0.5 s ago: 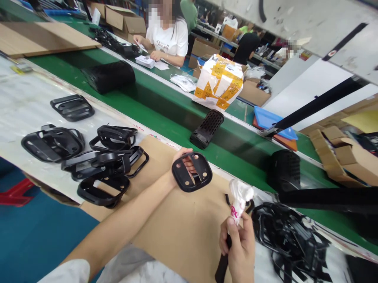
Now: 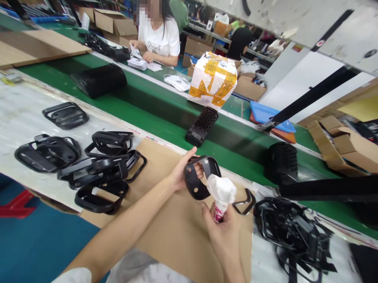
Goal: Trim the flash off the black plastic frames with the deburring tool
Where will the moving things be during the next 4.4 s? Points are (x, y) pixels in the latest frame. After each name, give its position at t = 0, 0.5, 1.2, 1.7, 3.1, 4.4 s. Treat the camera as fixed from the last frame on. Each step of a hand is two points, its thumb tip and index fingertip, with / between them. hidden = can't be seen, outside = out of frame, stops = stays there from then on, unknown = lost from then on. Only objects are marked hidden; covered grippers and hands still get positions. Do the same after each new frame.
hammer-like tool with white wrapped head and black handle: (218, 218) (227, 216) (217, 220) (219, 217) (215, 214) (221, 217)
black plastic frame with handle: (202, 177) (218, 180) (203, 170) (207, 173) hidden (235, 188)
left hand: (198, 146)/(191, 166) (206, 156)/(205, 167) (200, 157)/(190, 166) (206, 164)/(197, 174) unknown
right hand: (204, 202)/(208, 205) (214, 199)/(214, 199) (211, 207)/(215, 192) (215, 202)/(217, 191) (212, 207)/(213, 194) (224, 174)/(223, 167)

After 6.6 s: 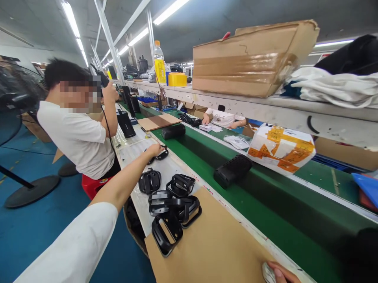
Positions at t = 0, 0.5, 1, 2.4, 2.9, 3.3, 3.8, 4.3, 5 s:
black plastic frame with handle: (160, 153) (155, 155) (152, 158) stops
black plastic frame with handle: (180, 187) (180, 187) (179, 182) (264, 237) (263, 240) (265, 241) (271, 257) outside outside
black U-shaped plastic strip: hidden hidden hidden outside outside (265, 261) hidden hidden hidden
left hand: (165, 149)/(160, 151) (164, 148)/(163, 146) (178, 177)/(182, 175) (271, 234)/(270, 236) (264, 232)/(264, 236) (264, 233)/(259, 231) (276, 244)/(270, 242) (288, 257)/(281, 269) (293, 262)/(282, 266)

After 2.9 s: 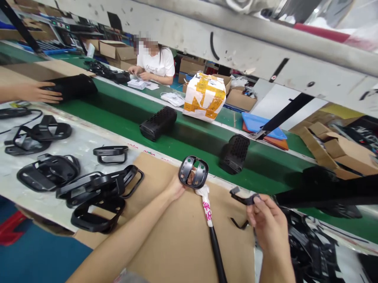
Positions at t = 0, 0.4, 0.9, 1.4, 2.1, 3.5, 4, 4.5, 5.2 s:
black plastic frame with handle: (194, 172) (195, 172) (197, 181) (205, 193) (205, 192) (205, 196) (221, 194) (221, 192) (195, 179)
black U-shaped plastic strip: (245, 199) (196, 183) hidden hidden hidden hidden hidden hidden hidden
left hand: (193, 167)/(195, 170) (193, 168)/(191, 168) (200, 171)/(197, 171) (205, 176)/(203, 184) (207, 177)/(203, 182) (204, 172)/(202, 188) (210, 183)/(210, 194) (210, 184)/(208, 195) (196, 166)/(186, 177)
right hand: (251, 196)/(249, 200) (199, 191)/(191, 184) (201, 195)/(192, 188) (205, 196)/(217, 175) (205, 197)/(215, 174) (212, 201)/(214, 176) (233, 197)/(236, 178) (229, 199)/(230, 174) (205, 211)/(209, 206)

